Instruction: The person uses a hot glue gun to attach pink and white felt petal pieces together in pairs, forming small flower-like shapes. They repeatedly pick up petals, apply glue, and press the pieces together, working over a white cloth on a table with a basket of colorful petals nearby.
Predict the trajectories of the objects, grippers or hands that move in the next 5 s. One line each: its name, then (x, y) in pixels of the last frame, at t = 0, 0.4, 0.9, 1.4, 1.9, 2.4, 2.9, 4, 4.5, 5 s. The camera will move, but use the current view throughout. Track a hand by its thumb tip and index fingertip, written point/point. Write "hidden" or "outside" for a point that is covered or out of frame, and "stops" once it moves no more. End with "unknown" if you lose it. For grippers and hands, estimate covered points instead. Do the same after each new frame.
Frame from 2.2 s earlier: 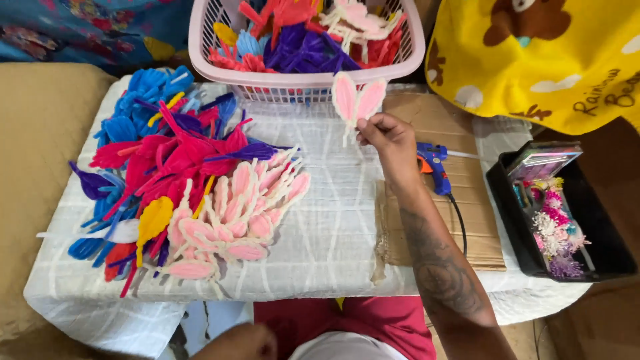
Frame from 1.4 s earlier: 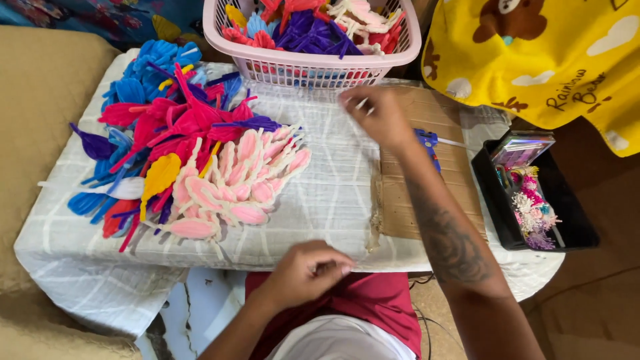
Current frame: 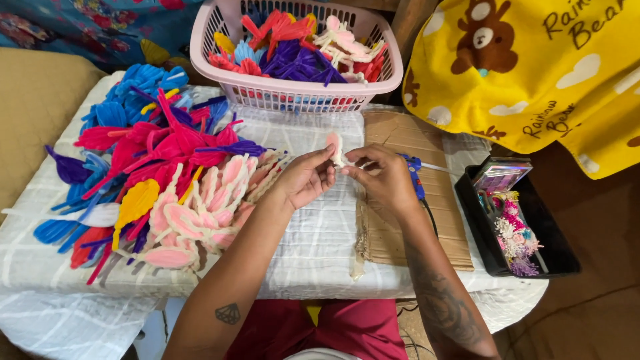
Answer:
pink and white petal: (335, 147) (327, 138) (334, 126) (318, 127) (317, 127) (318, 128) (320, 129) (318, 128) (316, 126) (313, 125)
blue hot glue gun: (413, 168) (401, 165) (413, 124) (402, 125) (389, 138) (378, 146) (377, 147) stops
left hand: (335, 147)/(334, 155) (329, 147)/(327, 144) (333, 131)/(329, 125) (318, 133)/(314, 128) (316, 133)/(313, 128) (318, 133)/(315, 129) (319, 133)/(318, 131) (318, 131)/(316, 130) stops
right hand: (341, 171)/(347, 157) (410, 181)/(425, 182) (408, 150)/(421, 137) (389, 147)/(381, 140) (371, 149)/(375, 156) (357, 157)/(362, 156) (357, 161)/(363, 157) (357, 162)/(361, 159) stops

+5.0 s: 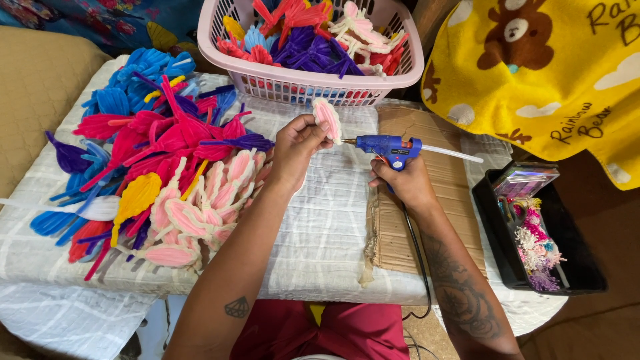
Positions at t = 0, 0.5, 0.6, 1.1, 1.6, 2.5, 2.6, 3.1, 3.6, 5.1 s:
pink and white petal: (326, 119) (315, 114) (320, 115) (337, 135) (322, 125) (322, 126) (320, 123) (328, 130) (311, 122) (316, 131)
pink and white petal: hidden hidden hidden hidden hidden hidden hidden hidden (358, 106) (385, 134)
blue hot glue gun: (390, 149) (421, 163) (431, 162) (394, 178) (405, 178) (420, 155) stops
left hand: (329, 125)/(327, 123) (316, 119)/(313, 119) (320, 121)/(319, 121) (337, 140)/(334, 137) (322, 128)/(320, 127) (323, 129)/(321, 131) (323, 130)/(321, 131) (329, 132)/(324, 133) (313, 130)/(312, 128) (316, 133)/(323, 128)
right hand: (371, 164)/(374, 161) (413, 163)/(420, 166) (422, 159)/(433, 171) (393, 156)/(408, 160) (404, 205)/(424, 196) (380, 146)/(381, 135) (328, 162)/(317, 152) (244, 191)/(245, 186) (343, 126)/(348, 108) (358, 138)/(365, 134)

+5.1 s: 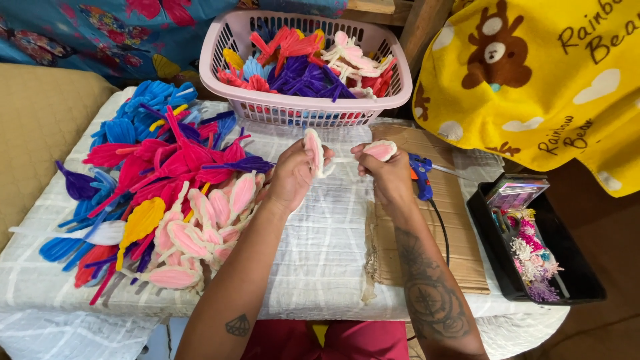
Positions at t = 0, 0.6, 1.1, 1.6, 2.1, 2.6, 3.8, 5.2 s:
pink and white petal: (313, 151) (321, 143) (321, 143) (325, 142) stops
pink and white petal: (379, 151) (352, 139) (347, 142) (351, 141) (348, 141) (350, 143) (351, 138) (348, 137)
left hand: (313, 152)/(319, 148) (324, 149)/(320, 144) (325, 149)/(320, 143) (333, 154)/(326, 144) (330, 152)/(325, 145) (328, 152)/(327, 146) (333, 154)/(331, 149) (335, 156)/(333, 155)
right hand: (354, 156)/(360, 152) (347, 153)/(351, 144) (341, 157)/(346, 150) (343, 155)/(349, 150) (340, 156)/(347, 149) (337, 159)/(343, 155) (342, 154)/(343, 161) (340, 154)/(341, 158)

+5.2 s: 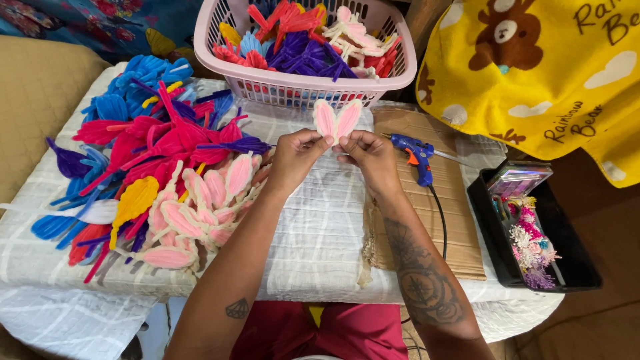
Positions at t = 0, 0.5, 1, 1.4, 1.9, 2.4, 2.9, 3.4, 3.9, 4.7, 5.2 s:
pink and white petal: (324, 119) (324, 118) (323, 118) (320, 118) (311, 114) (313, 119) (326, 121) (328, 120) (329, 124) stops
pink and white petal: (348, 118) (348, 118) (346, 119) (345, 120) (336, 111) (337, 113) (352, 120) (352, 123) (352, 126) stops
right hand: (340, 136)/(340, 140) (339, 137)/(341, 143) (338, 138)/(340, 144) (337, 139)/(338, 142) (326, 151)/(332, 142) (330, 149)/(332, 144) (341, 136)/(344, 145) (339, 140)/(343, 149) (336, 144)/(343, 149) stops

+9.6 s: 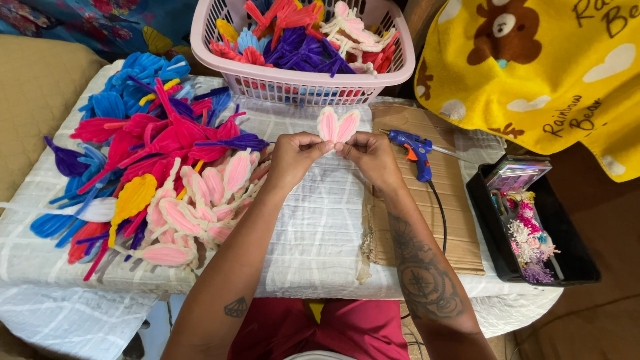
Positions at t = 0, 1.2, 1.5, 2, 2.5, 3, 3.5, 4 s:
pink and white petal: (328, 124) (324, 117) (324, 117) (323, 118) (340, 87) (347, 25) stops
pink and white petal: (348, 126) (348, 117) (346, 116) (346, 117) (362, 83) (363, 44) stops
left hand: (335, 141)/(332, 141) (330, 134)/(329, 134) (327, 132)/(328, 138) (332, 131)/(330, 139) (321, 128)/(322, 126) (343, 163)/(338, 170) (323, 164)/(323, 163) (341, 152)/(343, 139)
right hand: (333, 145)/(338, 148) (340, 135)/(340, 144) (342, 134)/(341, 142) (338, 136)/(341, 144) (364, 102)/(364, 109) (279, 134)/(270, 124) (256, 163)/(249, 151) (328, 120)/(326, 108)

